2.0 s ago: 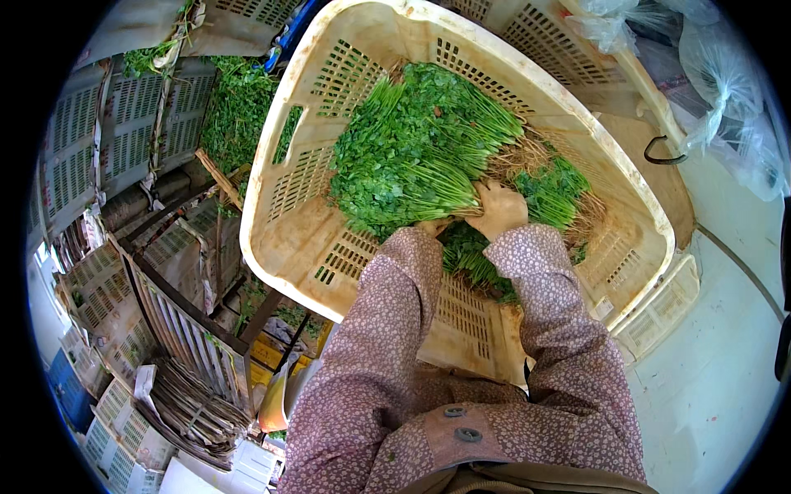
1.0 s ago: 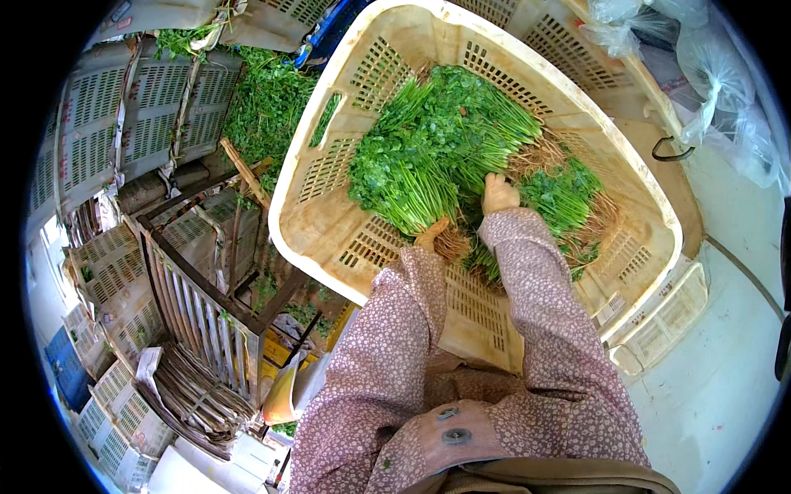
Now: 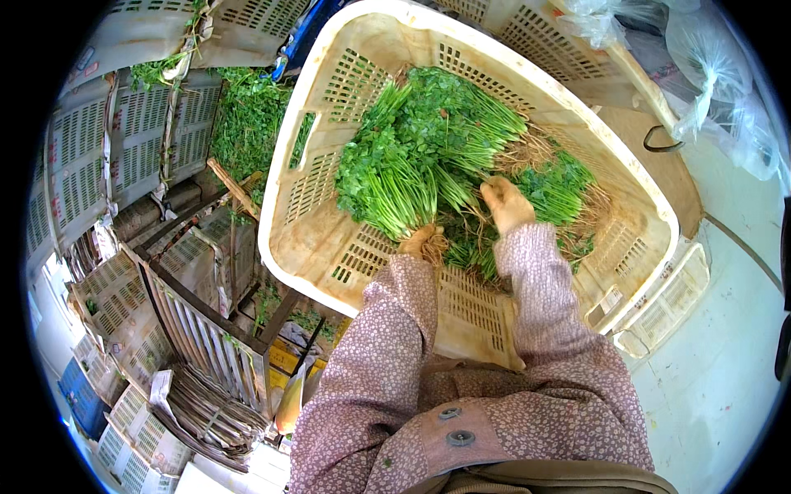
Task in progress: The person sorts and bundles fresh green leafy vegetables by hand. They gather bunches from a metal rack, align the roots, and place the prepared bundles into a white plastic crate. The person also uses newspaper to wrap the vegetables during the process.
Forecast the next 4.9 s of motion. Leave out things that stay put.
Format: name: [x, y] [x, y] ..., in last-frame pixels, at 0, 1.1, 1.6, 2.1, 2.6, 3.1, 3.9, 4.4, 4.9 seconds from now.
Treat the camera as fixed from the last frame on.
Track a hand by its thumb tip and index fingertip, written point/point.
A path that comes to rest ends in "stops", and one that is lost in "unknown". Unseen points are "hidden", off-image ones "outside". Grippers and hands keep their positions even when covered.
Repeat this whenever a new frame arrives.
large bunch of cilantro with roots: [393, 191] [386, 188] [389, 190] [376, 184] [385, 190] [389, 189] [358, 272] [374, 269] [390, 296]
small bunch of cilantro: [386, 106] [386, 106] [386, 106] [386, 106] [386, 106] [386, 106] [386, 106] [380, 141] [390, 135]
left hand: [429, 223]/[433, 226] [413, 217]/[420, 221] [422, 216]/[429, 218] [398, 223]/[401, 217] [408, 229]/[410, 227] [415, 215]/[419, 218] [372, 332]/[375, 323] [388, 346]/[384, 335] [395, 371]/[395, 364]
right hand: [478, 190]/[488, 185] [464, 200]/[474, 185] [432, 230]/[443, 226] [438, 217]/[443, 198] [426, 234]/[428, 232] [420, 265]/[425, 256] [457, 172]/[455, 162] [409, 120]/[408, 125] [431, 133]/[443, 109]

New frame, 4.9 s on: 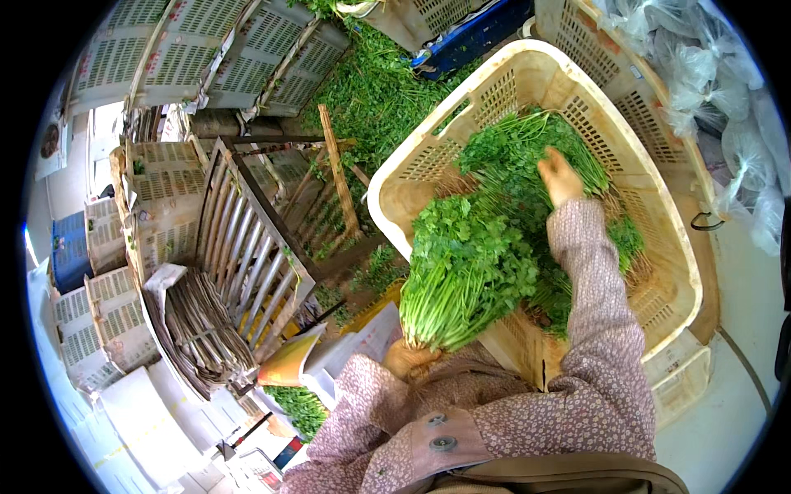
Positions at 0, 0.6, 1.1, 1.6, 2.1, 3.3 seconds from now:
large bunch of cilantro with roots: [460, 278] [358, 239] [253, 262] [259, 263] [215, 297] [264, 280]
left hand: [437, 348]/[438, 343] [363, 345]/[360, 292] [286, 295]/[291, 288] [293, 313]/[291, 307] [242, 346]/[228, 355] [233, 300]/[234, 287]
right hand: [539, 160]/[550, 147] [355, 354]/[302, 320] [281, 318]/[252, 313] [284, 322]/[270, 328] [211, 311]/[209, 306] [232, 278]/[243, 253]

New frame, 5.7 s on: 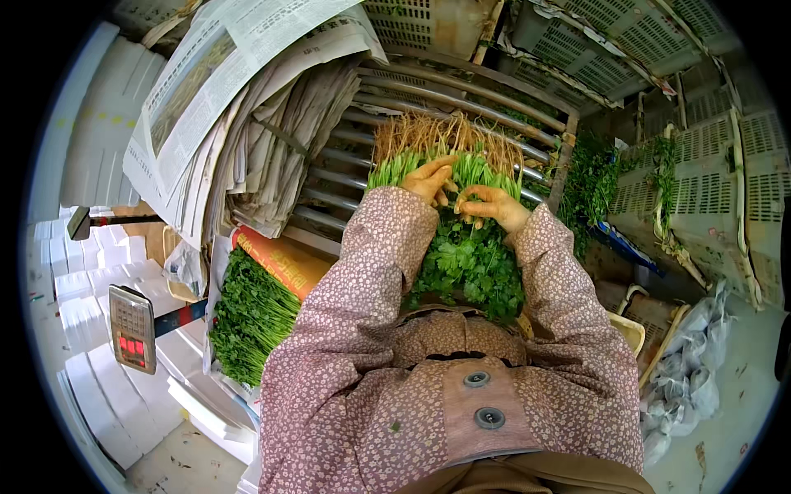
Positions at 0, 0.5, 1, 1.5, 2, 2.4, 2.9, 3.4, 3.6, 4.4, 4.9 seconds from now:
large bunch of cilantro with roots: [455, 210] [441, 206] [441, 206] [441, 206] [442, 202] [456, 203] [439, 202] [446, 206] [435, 204] [428, 204] [436, 198]
small clump of loose leaves: [467, 207] [594, 88] [548, 105] hidden hidden hidden hidden hidden hidden hidden hidden
left hand: [449, 166]/[454, 156] [486, 232]/[492, 221] [486, 231]/[492, 222] [485, 229]/[492, 219] [477, 196]/[490, 171] [460, 194]/[469, 176] [487, 216]/[492, 191] [396, 168]/[366, 157] [420, 166]/[384, 155] [424, 185]/[391, 162] [427, 190]/[383, 164]
right hand: [463, 204]/[458, 202] [587, 91]/[577, 84] [520, 109]/[519, 110] [566, 107]/[577, 95] [523, 199]/[530, 183] [517, 208]/[532, 182] [506, 182]/[516, 170] [489, 165]/[505, 151] [449, 152]/[461, 140] [406, 143]/[418, 133] [418, 148]/[421, 141]

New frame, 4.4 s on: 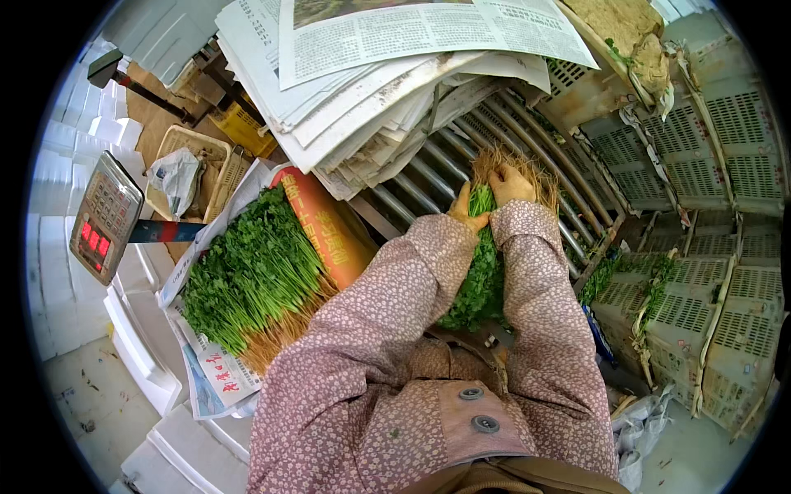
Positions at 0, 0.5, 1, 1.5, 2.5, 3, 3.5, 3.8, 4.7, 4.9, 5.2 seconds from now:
large bunch of cilantro with roots: [484, 235] [499, 233] [485, 237] [484, 234] [504, 246] [505, 254] [521, 261] [516, 268] [513, 212] [505, 205] [498, 188]
left hand: [492, 217]/[465, 182] [492, 223]/[463, 180] [466, 193]/[457, 178] [475, 221]/[455, 182] [487, 220]/[462, 184] [500, 209]/[483, 184] [528, 220]/[520, 179] [524, 229]/[505, 174] [454, 227]/[460, 198] [464, 208]/[427, 175] [469, 187]/[448, 142]
right hand: [496, 174]/[505, 170] [512, 186]/[514, 180] [495, 207]/[500, 204] [483, 205]/[490, 197] [623, 240]/[624, 228] [521, 201]/[528, 200] [529, 204]/[526, 191] [516, 213]/[515, 190] [527, 281]/[532, 261] [568, 251]/[578, 242] [532, 216]/[559, 191]

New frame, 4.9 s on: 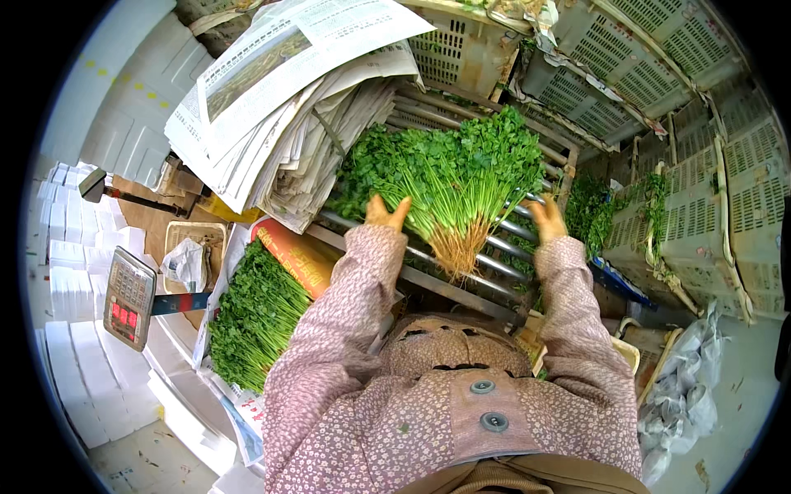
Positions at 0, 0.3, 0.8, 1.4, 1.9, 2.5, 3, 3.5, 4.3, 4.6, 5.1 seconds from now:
large bunch of cilantro with roots: [452, 188] [439, 175] [450, 172] [443, 177] [459, 175] [451, 167] [445, 161] [439, 174] [457, 183] [458, 181] [452, 177]
left hand: [413, 205]/[375, 188] [411, 185]/[380, 154] [440, 165]/[445, 141] [364, 223]/[365, 204] [471, 191]/[480, 169] [502, 214]/[506, 203] [498, 183]/[506, 172] [390, 201]/[355, 187] [417, 191]/[394, 188] [408, 189]/[391, 185] [394, 192]/[388, 183]
right hand: [528, 206]/[541, 195] [481, 188]/[499, 155] [459, 192]/[459, 179] [471, 249]/[473, 248] [539, 200]/[542, 198] [595, 151]/[582, 144] [507, 199]/[512, 189] [474, 185]/[506, 159] [506, 189]/[529, 164] [443, 217]/[443, 175] [425, 200]/[427, 194]

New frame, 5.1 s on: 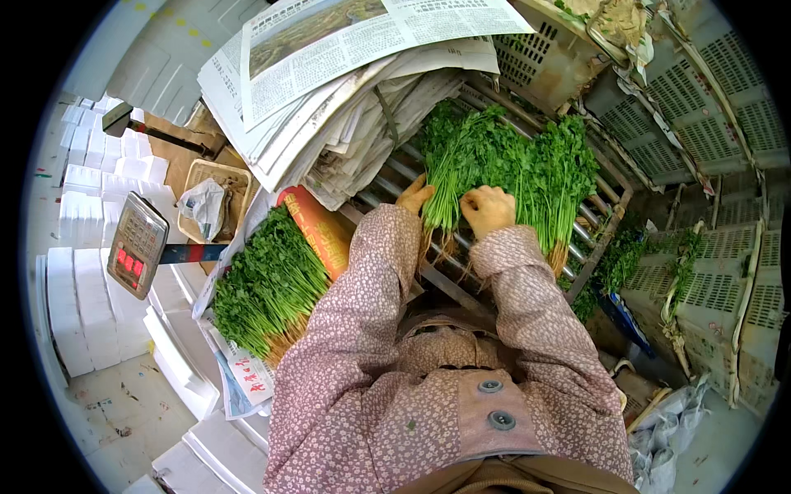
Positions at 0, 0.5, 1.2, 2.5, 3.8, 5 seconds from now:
large bunch of cilantro with roots: [501, 185] [499, 186] [497, 195] [467, 168] [502, 188] [246, 323]
left hand: [436, 186]/[430, 172] [442, 197]/[418, 175] [432, 196]/[413, 166] [426, 205]/[415, 180] [504, 200]/[466, 190] [243, 326]/[248, 332]
right hand: [467, 203]/[471, 197] [479, 200]/[483, 197] [595, 214]/[596, 206] [479, 201]/[505, 186] [517, 202]/[543, 189] [232, 320]/[221, 309]

